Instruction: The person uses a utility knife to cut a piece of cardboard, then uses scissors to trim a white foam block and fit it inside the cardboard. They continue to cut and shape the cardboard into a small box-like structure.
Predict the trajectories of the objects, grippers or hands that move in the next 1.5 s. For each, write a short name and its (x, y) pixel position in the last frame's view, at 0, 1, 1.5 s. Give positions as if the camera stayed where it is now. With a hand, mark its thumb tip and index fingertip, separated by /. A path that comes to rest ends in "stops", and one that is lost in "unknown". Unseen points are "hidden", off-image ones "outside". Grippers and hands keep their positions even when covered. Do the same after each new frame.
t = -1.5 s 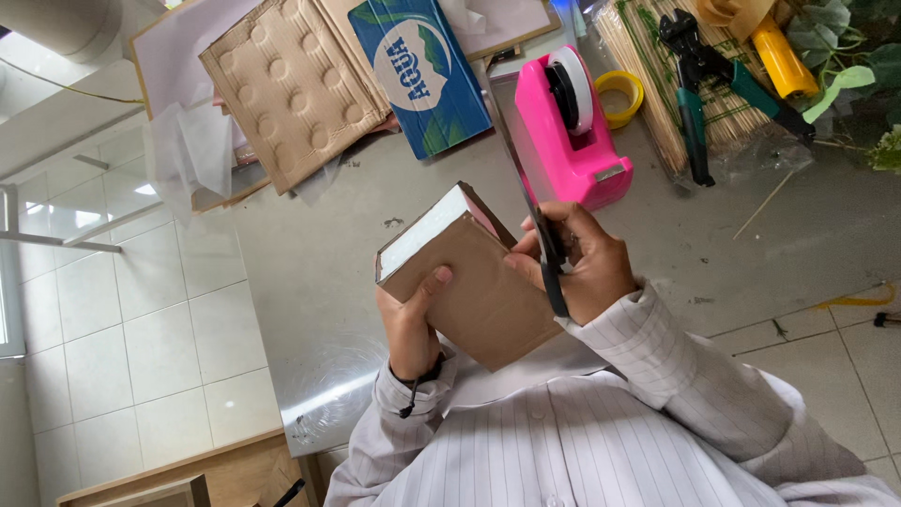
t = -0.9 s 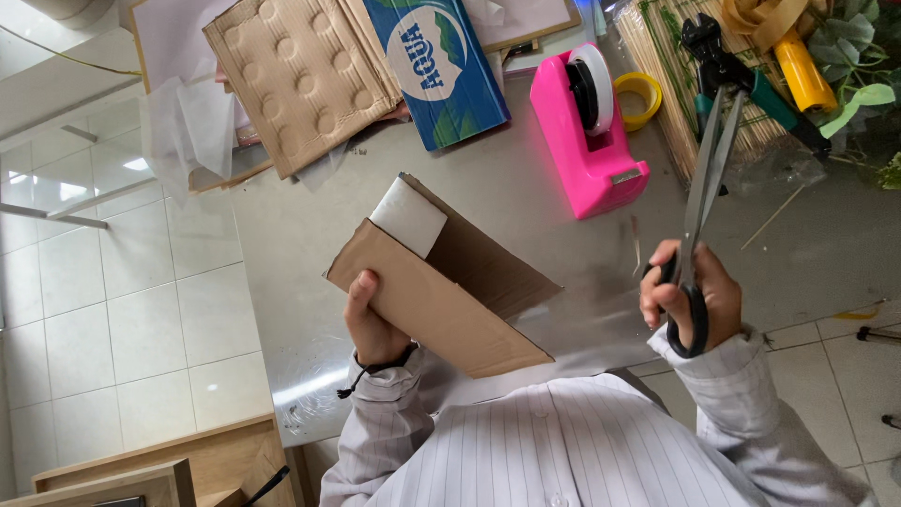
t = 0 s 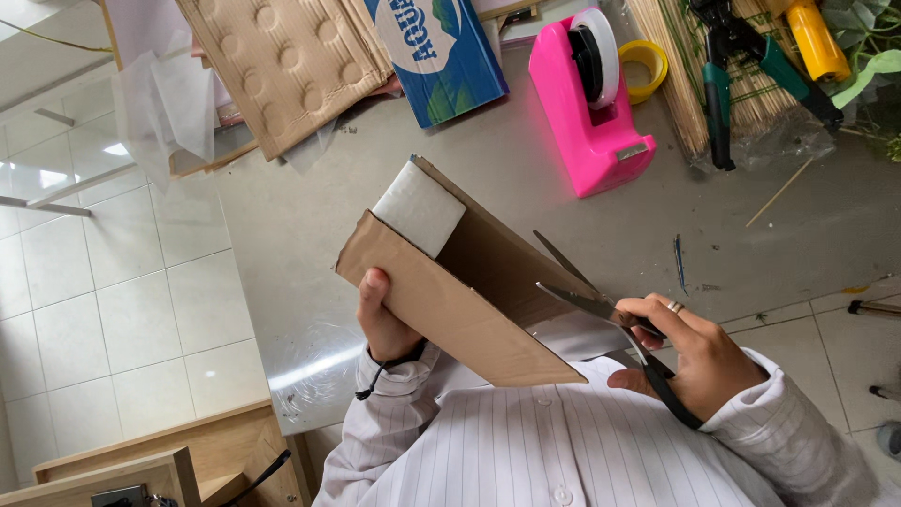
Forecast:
black-handled scissors: (617, 318) (586, 251) (624, 240)
white foam block: (420, 208) (412, 289) (325, 356)
three-panel folded brown cardboard: (453, 299) (458, 295) (397, 352)
left hand: (377, 277)/(400, 245) (454, 314)/(371, 300) (364, 376)/(326, 373)
right hand: (611, 390)/(618, 327) (600, 294)/(600, 239) (523, 257)/(517, 226)

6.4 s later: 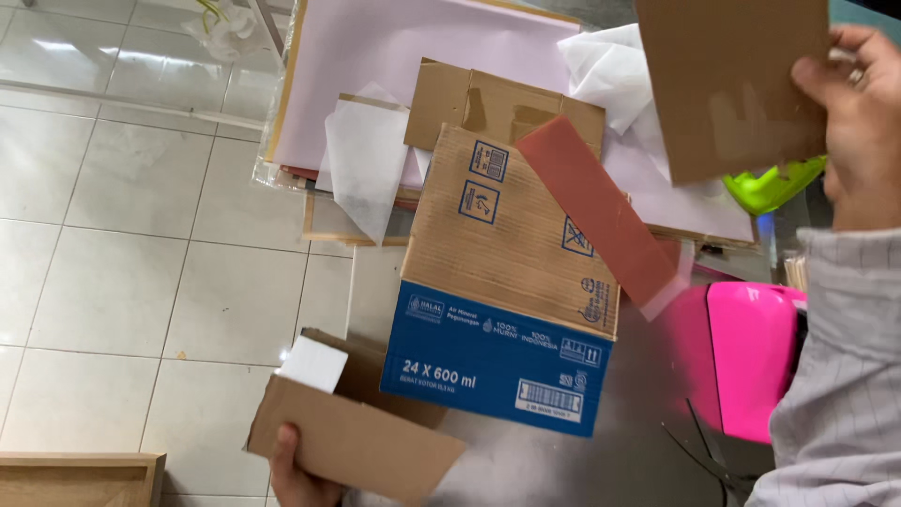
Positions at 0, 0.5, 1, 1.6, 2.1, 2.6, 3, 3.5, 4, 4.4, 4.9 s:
white foam block: (314, 365) (342, 358) (341, 364) (458, 502) outside outside outside outside outside outside outside
three-panel folded brown cardboard: (359, 437) (374, 417) (377, 421) (507, 489) (581, 491) outside outside outside outside outside outside
rectangular cardboard piece with blue back: (732, 82) (601, 329) (639, 218) (640, 420) outside outside outside outside outside outside outside
large blue and brown printed carton panel: (507, 282) (507, 282) (504, 206) stops
reddish-brown wrapping strip: (598, 211) (598, 211) (596, 154) (827, 433) (827, 433) (827, 433) (827, 433) (827, 433) (827, 433) hidden hidden
left hand: (286, 430)/(287, 388) (311, 413)/(308, 392) (310, 419)/(302, 395) outside/(405, 494) outside outside outside outside outside outside outside
right hand: (795, 73)/(813, 51) (621, 334)/(611, 326) (606, 249)/(608, 268) (697, 487)/(709, 481) outside outside outside outside outside outside outside

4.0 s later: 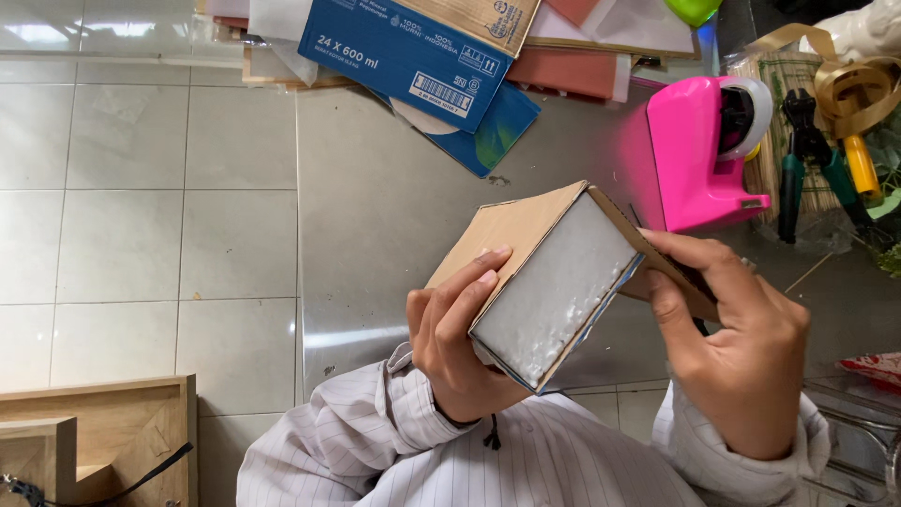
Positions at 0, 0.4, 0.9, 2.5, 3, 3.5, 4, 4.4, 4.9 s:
black-handled scissors: (689, 282) (689, 282) (689, 282) (689, 282) (689, 282) (676, 278) (762, 292) (688, 266) (633, 266)
white foam block: (556, 289) (554, 298) (550, 296) (509, 186) stops
three-panel folded brown cardboard: (500, 242) (499, 244) (494, 243) (482, 242) (532, 254) stops
rectangular cardboard piece with blue back: (659, 265) (659, 277) (653, 267) (746, 241) (687, 290) (616, 300) (620, 287) (620, 271) (620, 271)
left hand: (555, 329)/(490, 289) (521, 342)/(484, 305) (544, 343)/(481, 307) (466, 187)/(416, 156) (682, 278)/(669, 262) (603, 285)/(567, 308) (617, 326)/(600, 285) (638, 316)/(612, 268) (631, 313)/(605, 263)
right hand: (657, 283)/(654, 244) (641, 278)/(628, 247) (643, 281)/(641, 247) (887, 211)/(872, 188) outside/(882, 164) (679, 294)/(686, 268) (744, 306)/(755, 276) (683, 264)/(673, 254) (633, 282)/(655, 262)

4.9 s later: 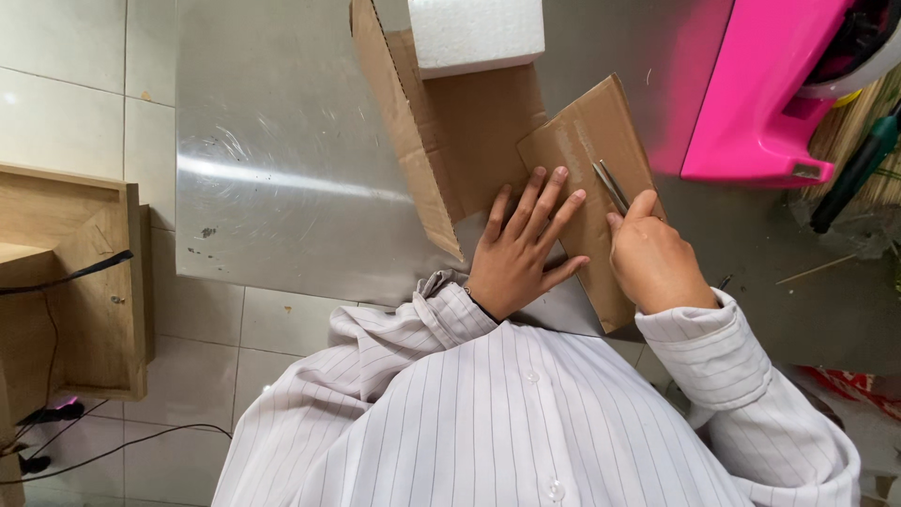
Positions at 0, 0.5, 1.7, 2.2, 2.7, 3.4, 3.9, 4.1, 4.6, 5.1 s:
black-handled scissors: (622, 204) (615, 174) (628, 218) (645, 198) (630, 214) (639, 248) (649, 275) (654, 288) (664, 324) (736, 379)
left hand: (590, 264)/(584, 196) (595, 263)/(563, 183) (605, 263)/(563, 180) (609, 266)/(566, 182) (608, 263)/(565, 181) (610, 263)/(567, 181) (613, 263)/(567, 180) (612, 263)/(567, 180) (615, 266)/(571, 182) (606, 257)/(565, 175)
right hand: (613, 225)/(651, 207) (622, 201)/(617, 139) (609, 250)/(610, 183) (631, 205)/(645, 161) (621, 223)/(607, 176) (641, 270)/(626, 222) (648, 293)/(639, 249) (657, 306)/(645, 263) (673, 333)/(658, 301) (724, 395)/(726, 352)

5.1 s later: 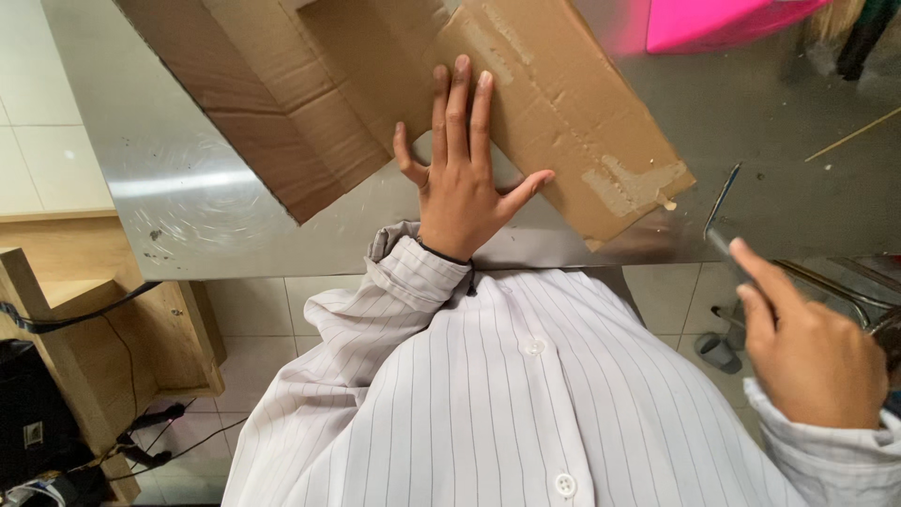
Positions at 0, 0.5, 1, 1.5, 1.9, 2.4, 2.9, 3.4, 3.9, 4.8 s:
black-handled scissors: (760, 284) (805, 146) (835, 141) stops
rectangular cardboard piece with blue back: (563, 113) (563, 113) (553, 106) (611, 87) (608, 46) (582, 26) outside (604, 21) outside (653, 160)
left hand: (563, 171)/(486, 83) (498, 175)/(486, 179) (528, 164)/(491, 160) (575, 184)/(584, 172) (612, 179)/(596, 166) (582, 147)/(547, 182) (635, 184)/(584, 46) (575, 29)/(607, 1) (615, 118)/outside (649, 223)/(657, 158)
right hand: (743, 304)/(742, 254) (761, 120)/(724, 78) (595, 150)/(643, 117) (691, 151)/(655, 139) (676, 162)/(683, 130) (617, 146)/(659, 172) (604, 115)/(643, 119) (625, 124)/(626, 98) (544, 174)/(564, 156) (638, 239)/(704, 167)

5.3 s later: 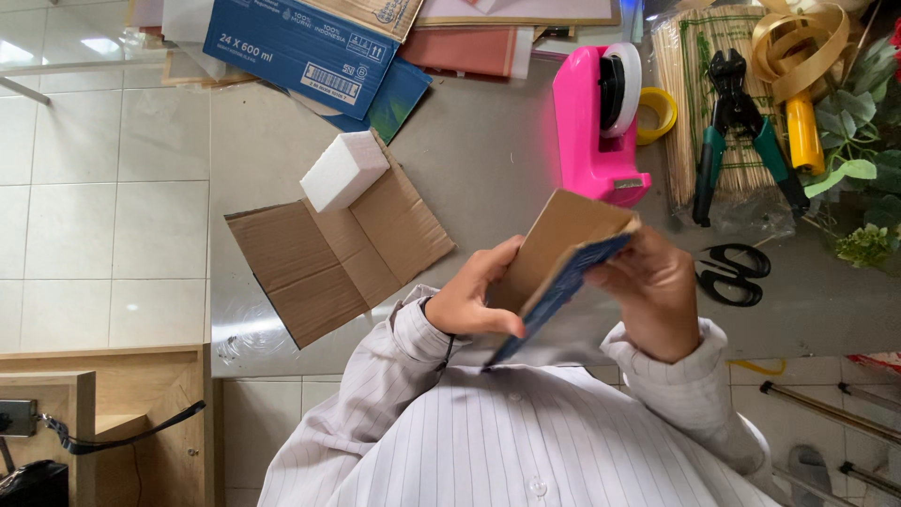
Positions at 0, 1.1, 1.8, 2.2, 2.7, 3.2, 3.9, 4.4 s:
black-handled scissors: (711, 270) (678, 257) (719, 275) (703, 318) (624, 302) (603, 281) (605, 288) (613, 294)
rectangular cardboard piece with blue back: (556, 275) (516, 231) (490, 171) (478, 140) (496, 115) (511, 114) (523, 135) (522, 151)
left hand: (533, 341)/(552, 270) (481, 216)/(481, 207) (458, 201)/(466, 191) (481, 185)/(462, 154) (488, 172)/(468, 154) (507, 190)/(501, 175) (512, 192)/(513, 189) (505, 196)/(506, 186)
right hand: (583, 276)/(595, 246) (689, 244)/(695, 226) (758, 313)/(744, 277) (676, 374)/(671, 328) (602, 347)/(607, 307) (590, 323)/(588, 295) (599, 324)/(592, 311) (613, 327)/(600, 322)

